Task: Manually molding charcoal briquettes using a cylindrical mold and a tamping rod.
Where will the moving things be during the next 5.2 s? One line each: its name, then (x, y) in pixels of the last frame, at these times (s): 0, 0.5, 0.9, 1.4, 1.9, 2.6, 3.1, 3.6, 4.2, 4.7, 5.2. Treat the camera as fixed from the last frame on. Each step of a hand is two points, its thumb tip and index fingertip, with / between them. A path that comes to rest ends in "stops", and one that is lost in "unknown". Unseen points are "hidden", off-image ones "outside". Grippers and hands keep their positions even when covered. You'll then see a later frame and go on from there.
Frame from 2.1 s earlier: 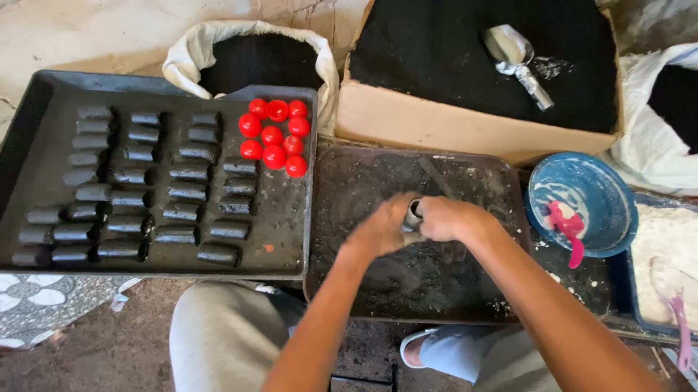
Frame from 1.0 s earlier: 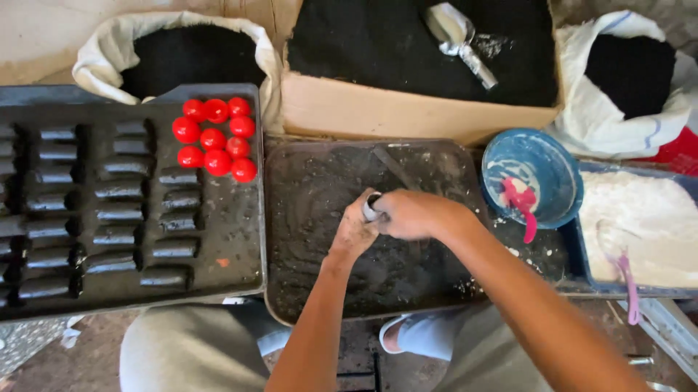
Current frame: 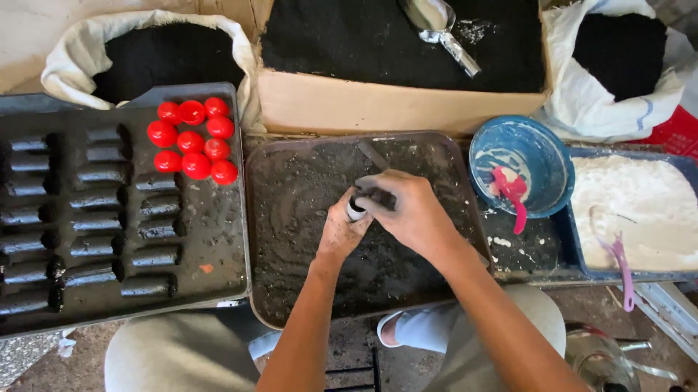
right hand: (361, 199)/(360, 193) (373, 176)/(359, 162) (385, 202)/(378, 197) (379, 217)/(379, 211) (378, 235)/(379, 238) (367, 214)/(362, 193) (373, 230)/(383, 233) (395, 207)/(390, 191) (405, 230)/(405, 203) (385, 258)/(380, 250) (369, 199)/(368, 183)

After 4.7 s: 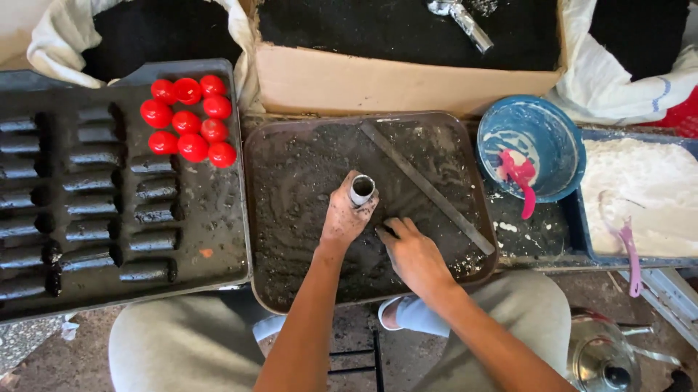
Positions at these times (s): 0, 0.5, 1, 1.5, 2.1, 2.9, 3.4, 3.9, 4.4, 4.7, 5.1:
long dark tamping rod: (428, 188) (428, 188) (428, 188) (424, 184) (564, 99) (433, 123) (424, 135) (423, 98) (525, 174) (484, 183) (600, 141)
left hand: (377, 194)/(370, 185) (376, 196)/(371, 186) (375, 193)/(369, 186) (378, 195)/(370, 190) (376, 197)/(369, 189) (374, 202)/(368, 188) (377, 200)/(368, 187) (375, 203)/(368, 189) (364, 181)/(361, 191) (371, 202)/(369, 192) (372, 202)/(371, 188)
right hand: (387, 245)/(382, 236) (372, 184)/(371, 167) (424, 188)/(432, 176) (417, 184)/(422, 177) (596, 28)/(555, 111) (379, 114)/(415, 158) (375, 127)/(393, 153) (379, 97)/(382, 122) (505, 127)/(474, 94) (486, 158)/(467, 182) (575, 127)/(558, 128)

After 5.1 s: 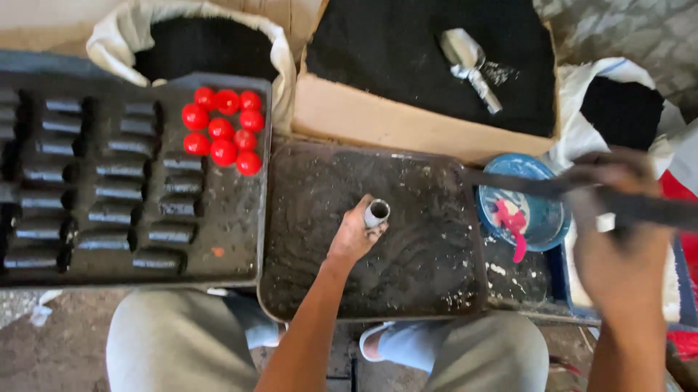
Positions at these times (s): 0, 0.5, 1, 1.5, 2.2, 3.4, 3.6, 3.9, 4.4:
long dark tamping rod: (594, 197) (547, 188) (449, 191) (441, 189) (423, 181) (440, 174) (446, 183) (432, 171) (432, 171)
left hand: (383, 226)/(384, 213) (381, 224)/(382, 218) (385, 232)/(381, 216) (390, 225)/(386, 212) (385, 219)/(379, 219) (397, 216)/(389, 195) (399, 203)/(391, 208) (390, 215)/(374, 215) (387, 217)/(375, 215)
right hand: (577, 184)/(564, 182) (550, 151)/(545, 194) (401, 182)/(429, 215) (397, 184)/(410, 186) (383, 182)/(401, 204) (398, 177)/(414, 199) (402, 182)/(411, 188) (392, 178)/(408, 197) (390, 174)/(408, 198)

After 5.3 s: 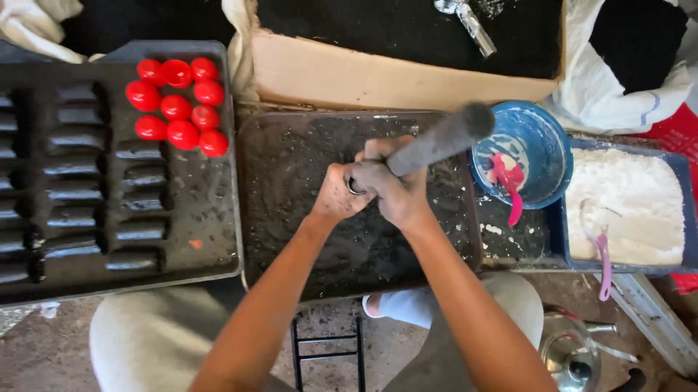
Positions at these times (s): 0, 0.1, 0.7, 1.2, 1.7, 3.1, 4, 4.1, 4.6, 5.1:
cylindrical metal tube mold: (356, 185) (356, 184) (356, 184) (359, 187) (360, 179) (362, 183) (323, 210) (313, 216) (298, 235) (280, 244)
long dark tamping rod: (409, 158) (412, 158) (416, 150) (416, 120) (434, 143) (406, 147) (438, 307) (475, 304) (374, 149) (339, 177)
left hand: (375, 194)/(365, 192) (374, 190)/(362, 194) (376, 193)/(355, 191) (373, 182)/(363, 193) (378, 177)/(367, 180) (374, 185)/(353, 191) (318, 202)/(333, 199) (313, 218)/(304, 199) (315, 251)/(291, 222) (300, 251)/(277, 215)
right hand: (356, 165)/(381, 185) (360, 163)/(389, 188) (357, 165)/(371, 166) (363, 117)/(378, 163) (353, 146)/(388, 177) (347, 163)/(373, 185) (463, 391)/(455, 380) outside (337, 140)/(353, 166) (303, 177)/(311, 161)

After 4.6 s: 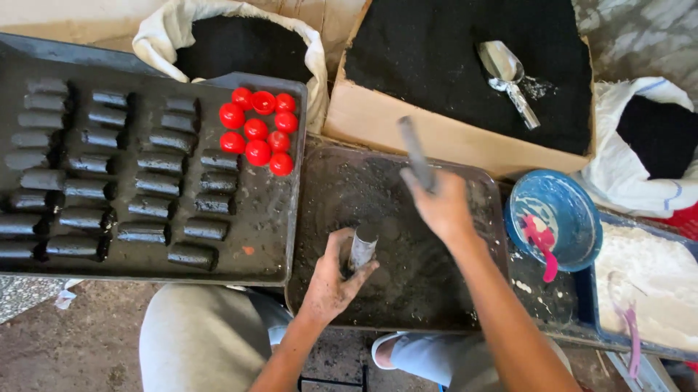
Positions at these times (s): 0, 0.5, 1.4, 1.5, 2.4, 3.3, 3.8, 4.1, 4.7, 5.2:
cylindrical metal tube mold: (362, 249) (345, 254) (340, 269) (347, 282) (365, 255) (367, 258) (351, 246) (351, 237) (346, 237) (342, 238)
long dark tamping rod: (431, 187) (389, 208) (395, 219) (395, 219) (395, 219) (395, 219) (395, 219) (395, 219) (393, 216) (474, 253)
left hand: (376, 266)/(357, 236) (361, 264)/(347, 228) (355, 263)/(342, 228) (351, 255)/(348, 234) (376, 243)/(360, 219) (386, 259)/(366, 233) (343, 218)/(357, 222) (344, 211)/(357, 224) (339, 213)/(354, 225) (331, 212)/(341, 219)
right hand: (407, 173)/(415, 197) (362, 202)/(371, 189) (286, 161)/(284, 161) (267, 214)/(266, 206) (276, 224)/(262, 204) (267, 262)/(238, 258) (378, 223)/(372, 228) (399, 239)/(402, 220) (378, 218)/(381, 201) (457, 258)/(466, 257)

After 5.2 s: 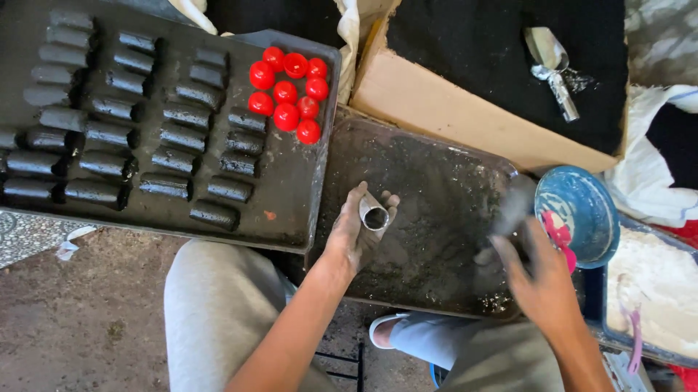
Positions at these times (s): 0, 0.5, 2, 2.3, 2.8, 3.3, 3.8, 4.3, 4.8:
cylindrical metal tube mold: (372, 211) (349, 217) (298, 203) (295, 200) (294, 198) (291, 199) (292, 201) (292, 197) (290, 193)
long dark tamping rod: (508, 237) (484, 344) (332, 318) (325, 316) (321, 309) (317, 297) (312, 302) (311, 297) (307, 288)
left hand: (365, 184)/(372, 192) (354, 192)/(344, 186) (301, 178)/(303, 193) (301, 178)/(302, 194) (301, 178)/(305, 181) (293, 181)/(300, 187) (300, 197)/(290, 198) (290, 196)/(287, 199) (300, 197)/(281, 197)
right hand: (496, 239)/(504, 239) (480, 337)/(485, 349) (321, 323)/(344, 308) (314, 321)/(313, 312) (308, 312)/(326, 294) (302, 294)/(316, 278) (299, 302)/(295, 306) (298, 298)/(302, 292) (291, 289)/(290, 282)

